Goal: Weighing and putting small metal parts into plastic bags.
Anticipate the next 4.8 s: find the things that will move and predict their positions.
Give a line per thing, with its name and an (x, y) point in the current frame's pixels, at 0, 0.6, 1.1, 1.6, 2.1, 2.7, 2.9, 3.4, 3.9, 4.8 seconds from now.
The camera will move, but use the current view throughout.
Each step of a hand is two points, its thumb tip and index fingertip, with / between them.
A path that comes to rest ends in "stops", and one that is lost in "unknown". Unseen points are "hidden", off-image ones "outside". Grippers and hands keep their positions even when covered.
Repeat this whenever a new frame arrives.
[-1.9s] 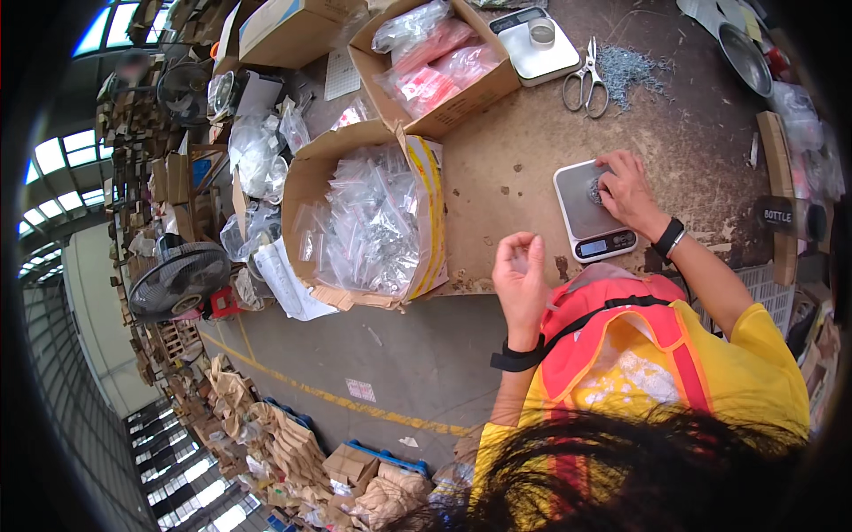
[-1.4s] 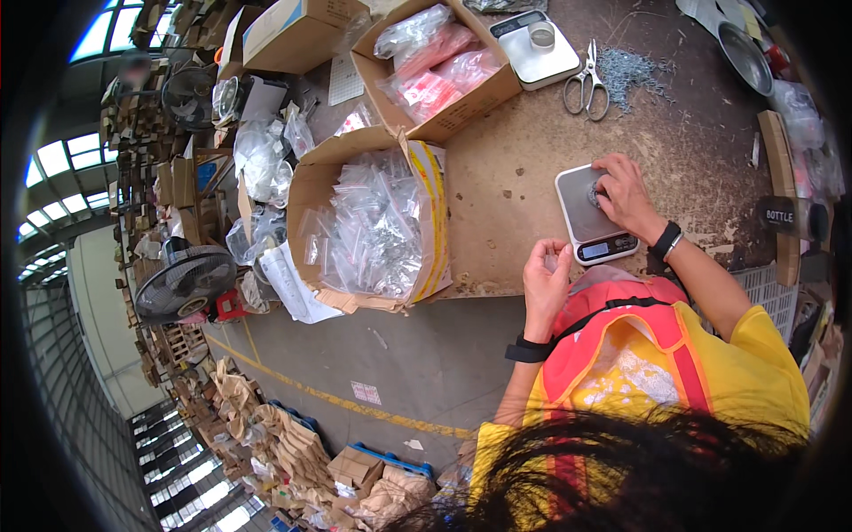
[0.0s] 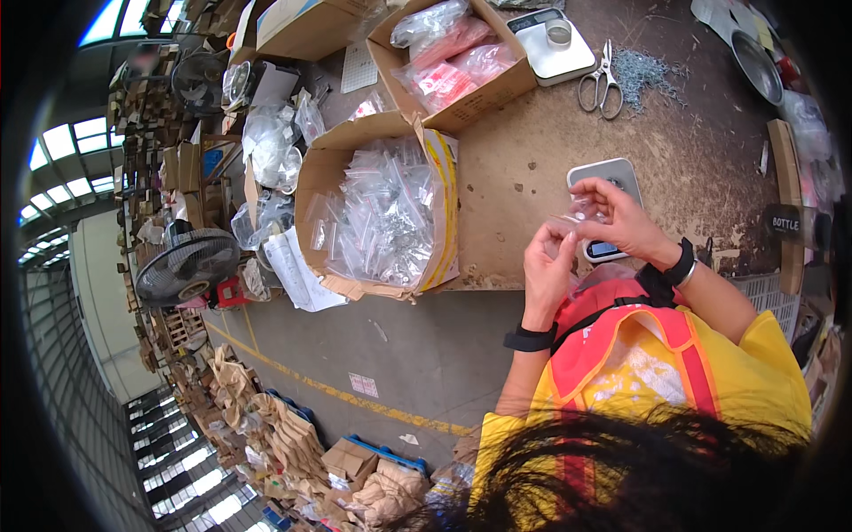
small clear cup for metal parts: (614, 186) (614, 186) (614, 186) (609, 192) (586, 235) (576, 222) (570, 215) (633, 131) (668, 78) (639, 149)
bunch of empty clear zip bags: (559, 245) (565, 286) (538, 268) (513, 252) hidden hidden hidden hidden hidden hidden
small clear zip bag: (580, 213) (603, 220) (560, 217) (532, 232) (555, 217) (563, 245) (559, 243) (538, 232) (541, 233) (547, 244)
left hand: (572, 231)/(572, 234) (562, 234)/(563, 230) (569, 231)/(558, 232) (519, 233)/(515, 224) (548, 224)/(540, 228) (564, 240)/(560, 232) (564, 233)/(560, 224) (532, 243)/(532, 239) (535, 242)/(537, 234) (536, 252)/(540, 247)
right hand: (583, 202)/(580, 199) (599, 198)/(597, 191) (570, 235)/(577, 224) (618, 217)/(614, 173) (585, 253)/(585, 204) (568, 238)/(584, 206) (564, 227)/(590, 204) (704, 102)/(703, 78) (666, 92)/(661, 67) (595, 238)/(573, 227)

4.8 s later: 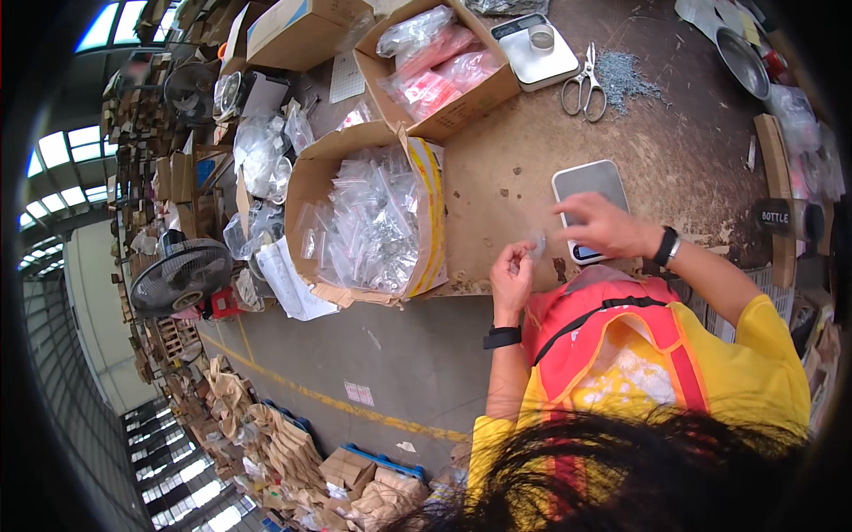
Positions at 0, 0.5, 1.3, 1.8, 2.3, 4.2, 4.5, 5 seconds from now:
small clear cup for metal parts: (627, 146) (597, 204) stops
bunch of empty clear zip bags: hidden hidden hidden (397, 309) (552, 287) (541, 232) (523, 239) (536, 240)
left hand: (525, 255)/(528, 250) (530, 253)/(528, 247) (533, 249)/(532, 247) (350, 282)/(341, 280) (544, 233)/(540, 227) (550, 226)/(547, 218) (508, 226)/(518, 227) (557, 229)/(556, 228)
right hand: (583, 238)/(560, 228) (551, 244)/(550, 235) (544, 244)/(546, 238) (642, 130)/(645, 125) (629, 114)/(628, 102) (573, 214)/(576, 235) (581, 204)/(581, 229) (583, 201)/(570, 220)

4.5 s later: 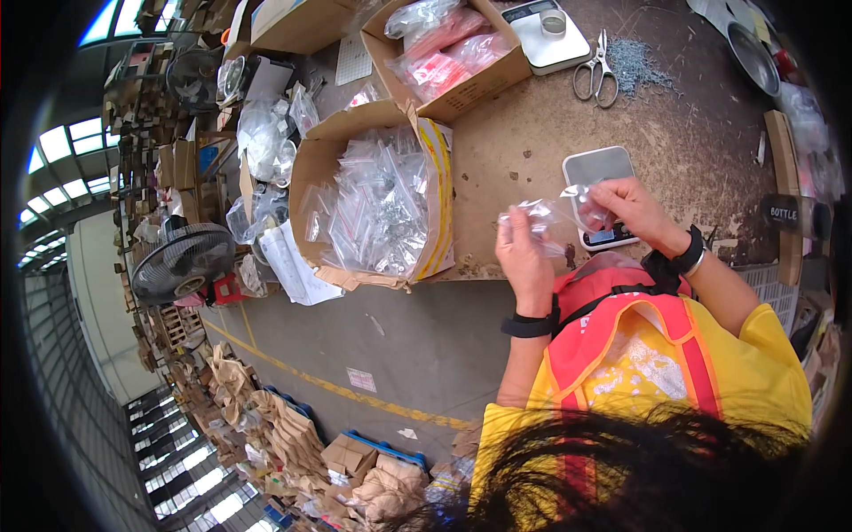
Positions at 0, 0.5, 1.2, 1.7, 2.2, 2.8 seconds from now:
bunch of empty clear zip bags: (532, 223) (545, 225) (542, 235) (492, 235) (492, 241) (488, 257)
small clear zip bag: (586, 207) (577, 202) (568, 224) (509, 202) (506, 204) (504, 218)
left hand: (517, 210)/(527, 211) (567, 214)/(566, 212) (565, 225)/(560, 231) (512, 217)/(510, 215) (507, 228)/(506, 228) (501, 239)/(501, 238)
right hand: (592, 189)/(591, 215) (594, 186)/(580, 205) (582, 208)/(586, 193) (611, 217)/(608, 180) (605, 212)/(597, 174) (649, 105)/(649, 96)

